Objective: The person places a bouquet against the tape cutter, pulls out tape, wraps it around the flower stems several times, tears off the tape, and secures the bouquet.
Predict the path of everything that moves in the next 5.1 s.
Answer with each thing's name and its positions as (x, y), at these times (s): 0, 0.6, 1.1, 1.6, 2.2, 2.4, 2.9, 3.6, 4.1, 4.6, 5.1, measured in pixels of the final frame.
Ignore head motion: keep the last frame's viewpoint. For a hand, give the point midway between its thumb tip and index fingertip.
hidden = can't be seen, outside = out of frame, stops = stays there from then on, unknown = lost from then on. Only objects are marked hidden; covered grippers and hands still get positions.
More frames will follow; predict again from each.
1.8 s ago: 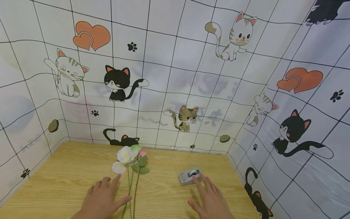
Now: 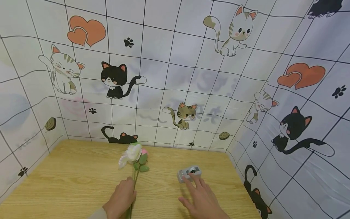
bouquet of white and pink artificial flowers: (135, 163) (138, 164) (142, 164) (144, 163) (153, 161) (154, 161) (159, 160) (160, 161) (160, 163) stops
left hand: (135, 191) (134, 195) (134, 195) (139, 192) (148, 191) (150, 190) (157, 188) (163, 189) (166, 193) stops
right hand: (183, 188) (180, 188) (179, 187) (178, 187) (178, 185) (181, 184) (186, 182) (192, 179) (194, 177) stops

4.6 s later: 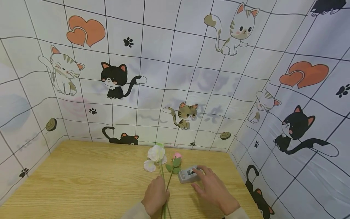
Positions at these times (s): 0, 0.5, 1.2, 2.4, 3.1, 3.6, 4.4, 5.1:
left hand: (167, 190) (168, 192) (169, 184) (180, 175) (184, 173) stops

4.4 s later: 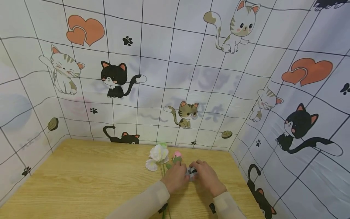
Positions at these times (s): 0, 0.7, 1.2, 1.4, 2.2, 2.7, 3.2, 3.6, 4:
left hand: (188, 175) (188, 173) (189, 172) (188, 173) (184, 173) (181, 175) (177, 173) (173, 175) (169, 175)

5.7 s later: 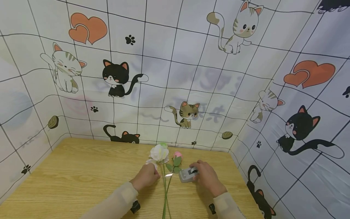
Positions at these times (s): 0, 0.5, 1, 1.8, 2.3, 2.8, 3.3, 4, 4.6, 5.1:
left hand: (161, 179) (161, 180) (163, 181) (169, 186) (165, 186) (165, 187) (164, 186) stops
right hand: (194, 173) (194, 173) (194, 173) (194, 173) (194, 173) (194, 173) (194, 173) (194, 173) (193, 173) (175, 182)

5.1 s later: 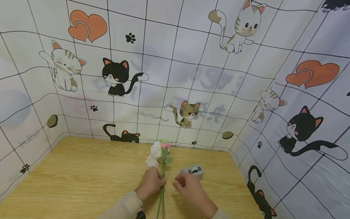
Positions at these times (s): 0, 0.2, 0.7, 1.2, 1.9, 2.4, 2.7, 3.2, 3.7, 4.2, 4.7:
left hand: (163, 184) (163, 183) (165, 183) (167, 182) (166, 176) (167, 174) (168, 174) (169, 175) (170, 174) stops
right hand: (175, 183) (167, 192) (162, 195) (163, 197) (164, 197) (165, 197) (165, 197) (165, 198) (165, 195) (166, 195) (167, 197)

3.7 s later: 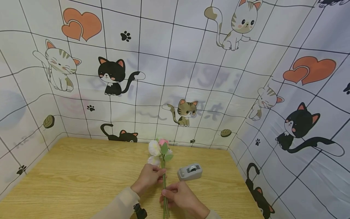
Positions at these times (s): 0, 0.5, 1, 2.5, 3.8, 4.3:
right hand: (163, 194) (164, 194) (166, 196) (169, 190) (171, 193) (171, 189)

